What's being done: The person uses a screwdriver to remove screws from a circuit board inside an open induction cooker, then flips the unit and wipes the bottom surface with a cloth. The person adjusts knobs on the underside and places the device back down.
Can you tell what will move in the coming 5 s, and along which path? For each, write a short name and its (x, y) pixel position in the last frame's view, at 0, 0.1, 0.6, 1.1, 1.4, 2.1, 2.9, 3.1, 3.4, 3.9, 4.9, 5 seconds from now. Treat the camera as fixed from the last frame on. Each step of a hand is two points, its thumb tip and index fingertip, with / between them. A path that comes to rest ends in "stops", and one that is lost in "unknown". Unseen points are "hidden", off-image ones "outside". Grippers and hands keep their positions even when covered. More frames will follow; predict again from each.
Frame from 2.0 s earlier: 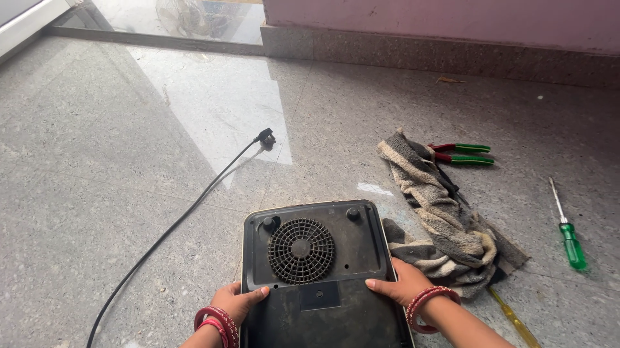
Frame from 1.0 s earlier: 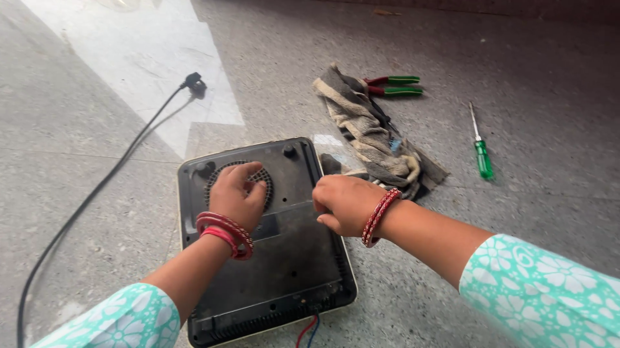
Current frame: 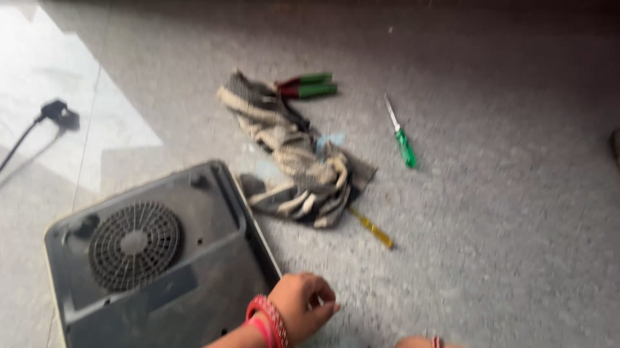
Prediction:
small dark screw: hidden hidden (364, 295) (363, 285) (342, 251) (291, 172) (247, 160) stops
left hand: (334, 307)/(327, 303) (331, 312)/(325, 307) (325, 289)/(320, 285) (311, 274)/(306, 271) (298, 260)/(293, 259) (248, 253)/(235, 204) (250, 257)/(239, 205) stops
right hand: (389, 347)/(379, 343) (387, 330)/(379, 326) (369, 294)/(363, 287) (370, 283)/(364, 275) (365, 274)/(367, 272) (293, 174)/(291, 170) (252, 159)/(249, 157) (251, 160)/(249, 157) stops

